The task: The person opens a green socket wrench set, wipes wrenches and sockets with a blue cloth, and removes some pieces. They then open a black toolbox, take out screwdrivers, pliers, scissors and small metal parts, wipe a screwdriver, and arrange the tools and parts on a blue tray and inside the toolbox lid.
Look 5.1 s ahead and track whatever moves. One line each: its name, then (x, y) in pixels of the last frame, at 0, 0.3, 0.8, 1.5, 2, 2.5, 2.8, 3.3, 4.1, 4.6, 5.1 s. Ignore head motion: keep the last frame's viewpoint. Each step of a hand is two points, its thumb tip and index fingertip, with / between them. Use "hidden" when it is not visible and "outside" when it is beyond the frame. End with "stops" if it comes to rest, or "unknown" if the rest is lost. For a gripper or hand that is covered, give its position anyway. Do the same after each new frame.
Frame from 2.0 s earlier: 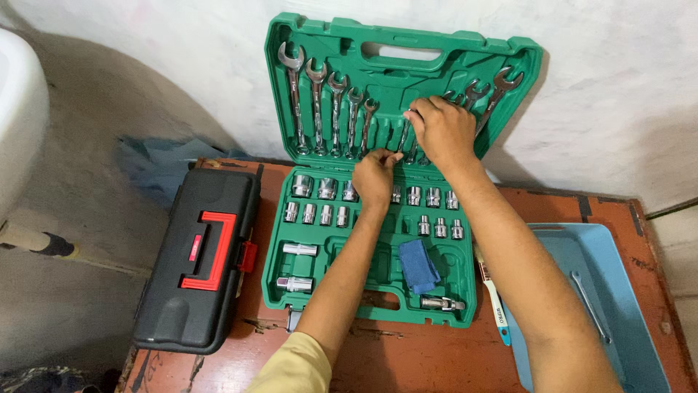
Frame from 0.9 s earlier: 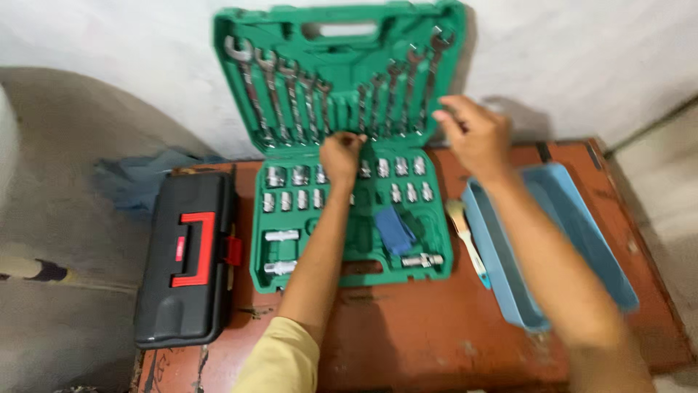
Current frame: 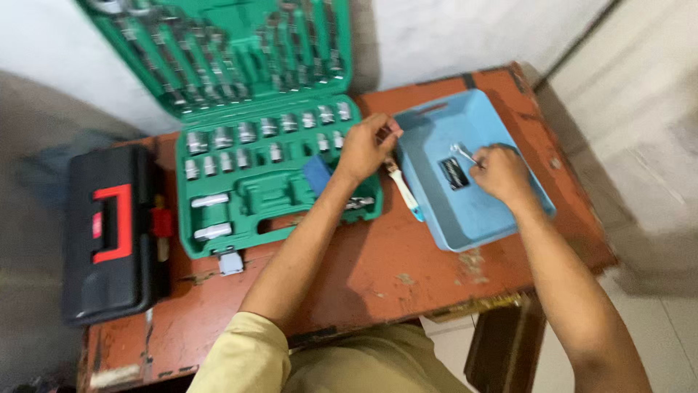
small silver combination wrench: (469, 157) (395, 111) (341, 77) (260, 26) (301, 123) (263, 158) (257, 157) (268, 165) (281, 169) (260, 162) (277, 170)
blue cloth: (317, 175) (317, 175) (317, 175) (317, 175) (317, 175) (319, 184) (317, 171) (299, 164) (300, 175) (291, 187) (299, 177)
left hand: (398, 134)/(392, 130) (296, 114)/(292, 105) (275, 124)/(267, 91) (262, 115)/(257, 85) (317, 150)/(319, 141) (280, 178)/(278, 172) (272, 178)/(273, 171) (272, 182)/(276, 176) (276, 196)/(288, 179) (272, 196)/(277, 175) (285, 202)/(287, 181)
right hand: (475, 169)/(475, 160) (397, 113)/(400, 112) (265, 52)/(240, 15) (281, 39)/(279, 31) (318, 101)/(310, 98) (311, 183)/(321, 167) (309, 173)/(318, 158) (290, 162)/(292, 155) (280, 184)/(286, 176) (272, 195)/(278, 188) (276, 185)/(279, 181)

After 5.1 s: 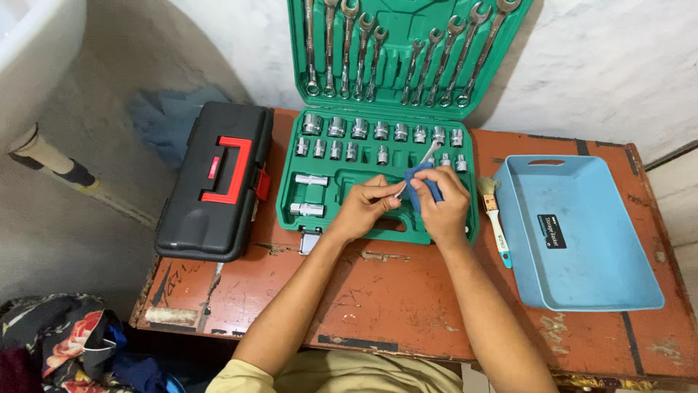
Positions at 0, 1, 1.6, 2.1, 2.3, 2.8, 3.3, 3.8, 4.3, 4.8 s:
small silver combination wrench: (418, 169) (420, 165) (424, 177) (424, 171) (425, 178) (432, 180) (428, 179) (426, 175) (419, 178) (421, 179)
blue cloth: (421, 183) (416, 187) (431, 183) (415, 190) (433, 183) (448, 178) (441, 181) (421, 187) (403, 200) (396, 200)
left hand: (398, 201)/(405, 183) (396, 195)/(405, 181) (400, 199)/(409, 186) (398, 198)/(404, 182) (401, 200)/(411, 188) (403, 203)/(411, 189) (399, 201)/(412, 190) (392, 197)/(405, 186) (386, 195)/(402, 190) (384, 193)/(402, 190)
right hand: (407, 183)/(414, 179) (407, 186)/(414, 182) (421, 179)/(428, 177) (411, 185)/(417, 184) (425, 178)/(434, 176) (443, 173)/(450, 172) (435, 176)/(442, 175) (415, 185)/(422, 183) (396, 197)/(401, 193) (389, 197)/(396, 192)

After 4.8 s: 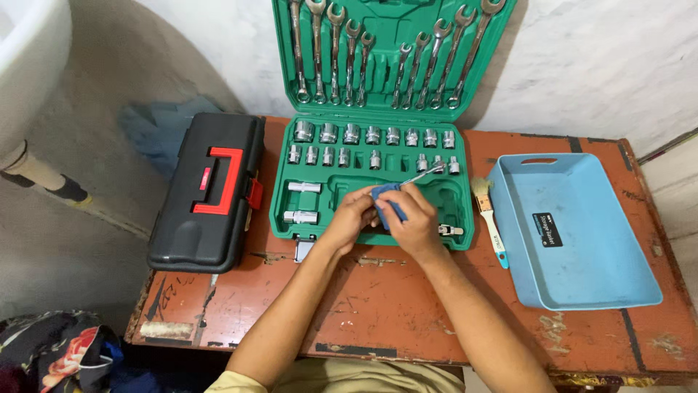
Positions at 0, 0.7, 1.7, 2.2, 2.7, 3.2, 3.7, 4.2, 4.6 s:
small silver combination wrench: (411, 180) (416, 182) (413, 168) (419, 166) (417, 168) (413, 171) (408, 166) (418, 186) (411, 183)
blue cloth: (388, 202) (433, 181) (404, 194) (416, 185) (404, 191) (394, 197) (409, 190) (440, 182) (429, 180)
left hand: (375, 196)/(393, 191) (395, 210)/(399, 193) (389, 201)/(393, 188) (386, 199)/(393, 188) (381, 194)/(389, 189) (377, 190)/(386, 189) (391, 205)/(395, 192) (397, 214)/(402, 200) (392, 207)/(398, 194)
right hand: (381, 200)/(387, 194) (434, 173)/(442, 171) (399, 195)/(405, 189) (404, 186)/(410, 182) (395, 191)/(400, 188) (389, 195)/(395, 192) (404, 191)/(408, 188) (426, 176)/(434, 173) (418, 176)/(423, 173)

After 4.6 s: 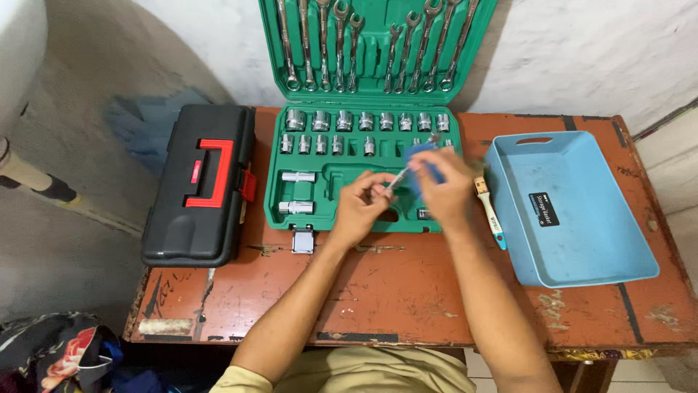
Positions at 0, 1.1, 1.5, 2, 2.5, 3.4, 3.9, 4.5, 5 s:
small silver combination wrench: (407, 168) (418, 167) (413, 168) (415, 165) (415, 171) (405, 160) (387, 135) (418, 136) (423, 82)
blue cloth: (425, 165) (463, 156) (437, 164) (454, 157) (437, 162) (466, 156) (443, 178) stops
left hand: (388, 194)/(395, 180) (382, 187)/(393, 181) (373, 181)/(385, 177) (389, 189)/(399, 191) (392, 193)/(394, 188) (372, 180)/(384, 191) (368, 171)/(382, 170) (387, 157)/(400, 162) (396, 122)/(407, 112)
right hand: (414, 161)/(419, 157) (458, 149)/(466, 146) (439, 164)/(437, 148) (466, 147)/(458, 144) (427, 158)/(429, 154) (464, 148)/(464, 145) (436, 157)/(435, 146) (450, 118)/(447, 114) (446, 49)/(443, 48)

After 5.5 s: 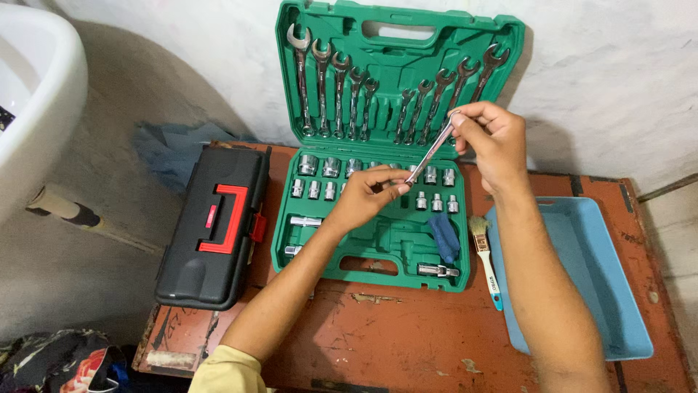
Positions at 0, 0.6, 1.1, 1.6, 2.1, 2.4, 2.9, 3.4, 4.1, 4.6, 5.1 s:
small silver combination wrench: (433, 150) (393, 145) (382, 115) (380, 115) (379, 116) (379, 116) stops
blue cloth: (444, 237) (444, 237) (444, 237) (444, 237) (444, 237) (444, 237) (441, 246) (485, 245) (483, 274) stops
left hand: (406, 190)/(412, 176) (373, 171)/(373, 162) (374, 136)/(371, 136) (374, 137)/(372, 137) (374, 135)/(370, 139) (375, 135)/(368, 140) (379, 141)/(372, 148) (437, 235)/(433, 240) (366, 159)/(372, 154) (295, 77)/(293, 62) (265, 80)/(302, 91)
right hand: (456, 118)/(453, 114) (407, 122)/(407, 116) (382, 87)/(383, 80) (380, 93)/(382, 85) (379, 94)/(386, 89) (380, 93)/(389, 85) (435, 228)/(453, 217) (488, 265)/(501, 256) (465, 200)/(468, 190) (479, 93)/(492, 73) (537, 103)/(511, 91)

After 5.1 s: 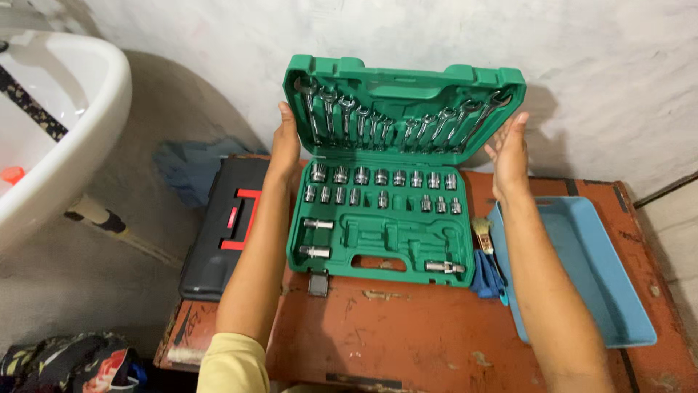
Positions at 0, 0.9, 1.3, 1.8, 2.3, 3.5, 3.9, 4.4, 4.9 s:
green socket set case: (387, 175) (386, 233) (381, 239) (382, 238) (375, 247) (390, 220) (389, 208) stops
left hand: (281, 104)/(312, 114) (278, 231)/(266, 209) (284, 275)/(270, 255) (290, 285)/(276, 264) (300, 311)/(286, 297) (315, 302)/(304, 289) (311, 307)/(291, 293) (238, 293)/(130, 299) (230, 298)/(126, 302)
right hand: (525, 118)/(502, 109) (522, 251)/(495, 229) (501, 273)/(487, 248) (492, 281)/(483, 255) (391, 304)/(389, 289) (360, 303)/(352, 287) (358, 310)/(349, 296) (244, 194)/(243, 165) (232, 158)/(238, 153)

